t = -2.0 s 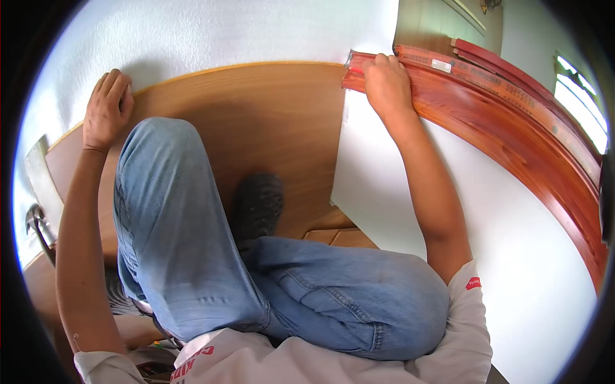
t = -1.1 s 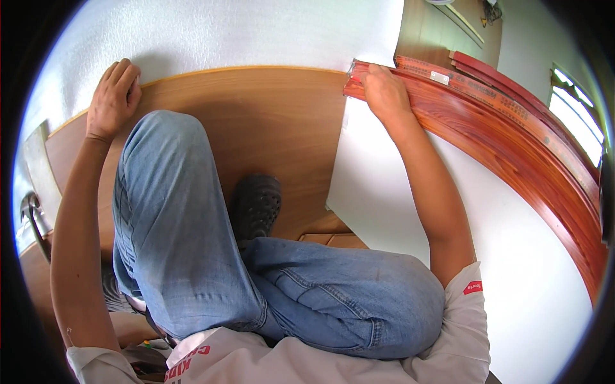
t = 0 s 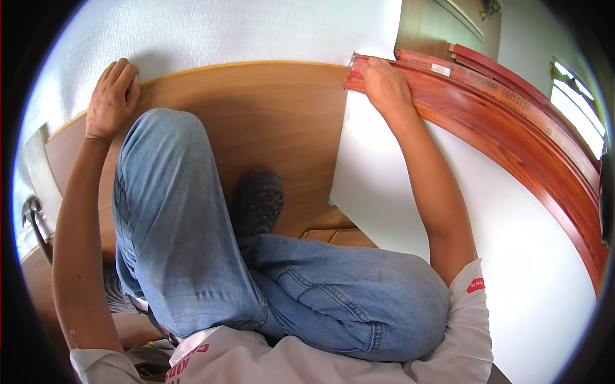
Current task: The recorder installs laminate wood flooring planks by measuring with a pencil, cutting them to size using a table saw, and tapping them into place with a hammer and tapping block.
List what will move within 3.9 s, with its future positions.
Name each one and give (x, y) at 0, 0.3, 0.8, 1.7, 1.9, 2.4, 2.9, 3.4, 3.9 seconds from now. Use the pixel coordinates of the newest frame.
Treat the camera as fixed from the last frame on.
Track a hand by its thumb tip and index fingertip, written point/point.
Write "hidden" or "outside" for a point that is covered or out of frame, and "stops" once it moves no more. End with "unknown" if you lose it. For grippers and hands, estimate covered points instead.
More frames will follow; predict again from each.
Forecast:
red pencil: (357, 75) (358, 76) (359, 75) (358, 79) (359, 78) (359, 81) (359, 80) (298, 135) (287, 171)
right hand: (368, 72)/(367, 72) (369, 73)/(368, 73) (368, 74)/(366, 75) (370, 77)/(368, 79) (369, 75)/(364, 74) (370, 78)/(369, 80) (372, 80)/(369, 80) (305, 144)/(302, 143) (289, 164)/(291, 160)

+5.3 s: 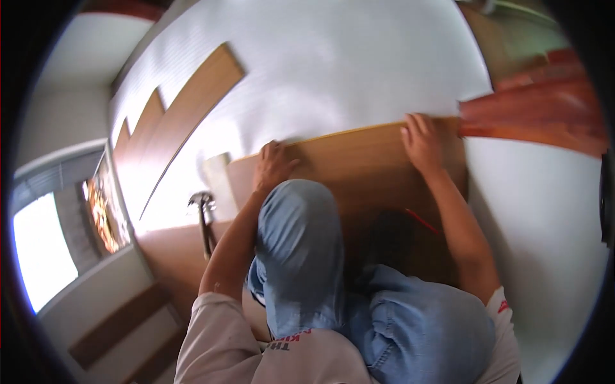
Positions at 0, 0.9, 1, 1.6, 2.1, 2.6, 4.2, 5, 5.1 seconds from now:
notched laminate flooring plank: (341, 165) (341, 166) (339, 167) (332, 154) (118, 143) hidden hidden hidden hidden
left hand: (295, 161)/(284, 143) (279, 140)/(275, 143) (274, 138)/(271, 143) (252, 146)/(235, 155) (90, 144)/(78, 165) unknown
right hand: (406, 127)/(409, 115) (395, 111)/(402, 116) (395, 109)/(404, 116) (380, 87)/(391, 99) (180, 23)/outside unknown

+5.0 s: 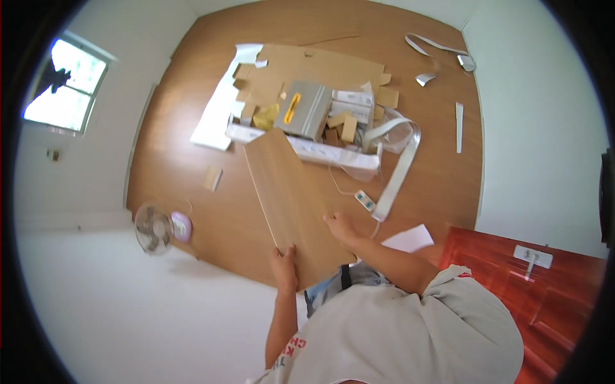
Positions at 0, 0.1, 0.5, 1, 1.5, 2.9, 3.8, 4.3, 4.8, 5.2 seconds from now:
notched laminate flooring plank: (293, 202) (280, 179) (268, 124) (288, 99) (303, 69) (300, 75) stops
left hand: (291, 244)/(289, 245) (277, 222)/(273, 226) (244, 158)/(235, 165) (270, 118)/(260, 125) (296, 82)/(291, 87) (295, 85)/(289, 91) stops
right hand: (323, 213)/(328, 223) (310, 197)/(315, 207) (282, 145)/(284, 156) (296, 114)/(298, 125) (325, 82)/(330, 86) (310, 90)/(314, 84) stops

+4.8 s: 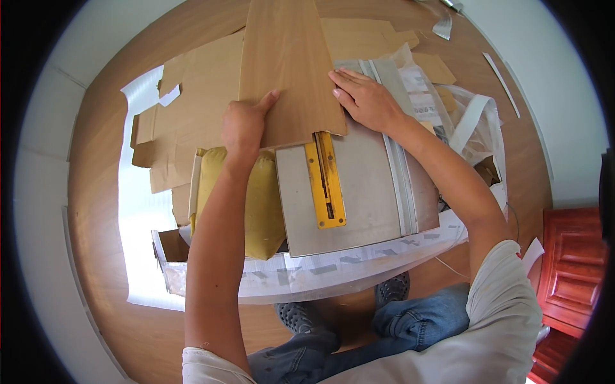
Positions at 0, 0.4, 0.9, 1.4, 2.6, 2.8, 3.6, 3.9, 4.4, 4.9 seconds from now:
left hand: (279, 95)/(259, 120) (277, 95)/(256, 120) (270, 92)/(248, 115) (267, 91)/(243, 113) (270, 94)/(249, 121) (271, 94)/(246, 121) stops
right hand: (337, 91)/(333, 72) (337, 91)/(334, 73) (329, 96)/(325, 73) stops

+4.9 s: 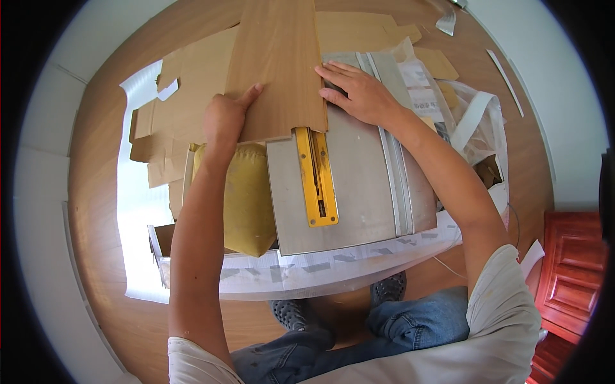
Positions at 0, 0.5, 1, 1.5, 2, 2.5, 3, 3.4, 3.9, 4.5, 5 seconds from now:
left hand: (262, 88)/(237, 112) (263, 90)/(239, 114) (267, 90)/(248, 118) (270, 89)/(250, 120) (273, 88)/(248, 118) (263, 88)/(241, 114) (260, 87)/(234, 111) (260, 86)/(237, 109) (261, 89)/(238, 111) (265, 91)/(242, 115) (270, 90)/(247, 117)

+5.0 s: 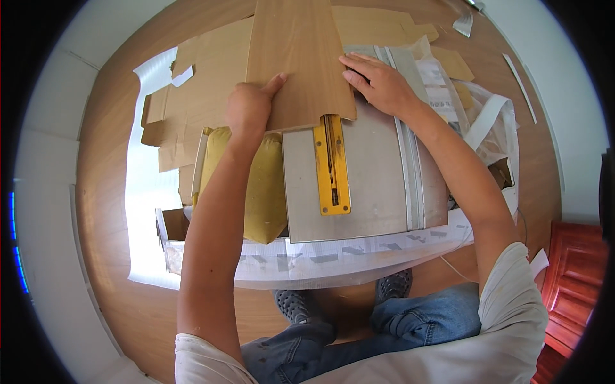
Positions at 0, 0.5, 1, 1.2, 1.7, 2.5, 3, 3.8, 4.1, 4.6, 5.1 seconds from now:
notched laminate flooring plank: (295, 43) (294, 45) (296, 45) (299, 42) (332, 28) (357, 32) (356, 31) (355, 34) stops
left hand: (288, 78)/(263, 104) (288, 78)/(267, 104) (289, 76)/(268, 101) (289, 71)/(272, 93) (304, 54)/(277, 71) (309, 39)/(280, 51) (305, 38)/(282, 47) (306, 40)/(280, 50) (306, 42)/(281, 52) stops

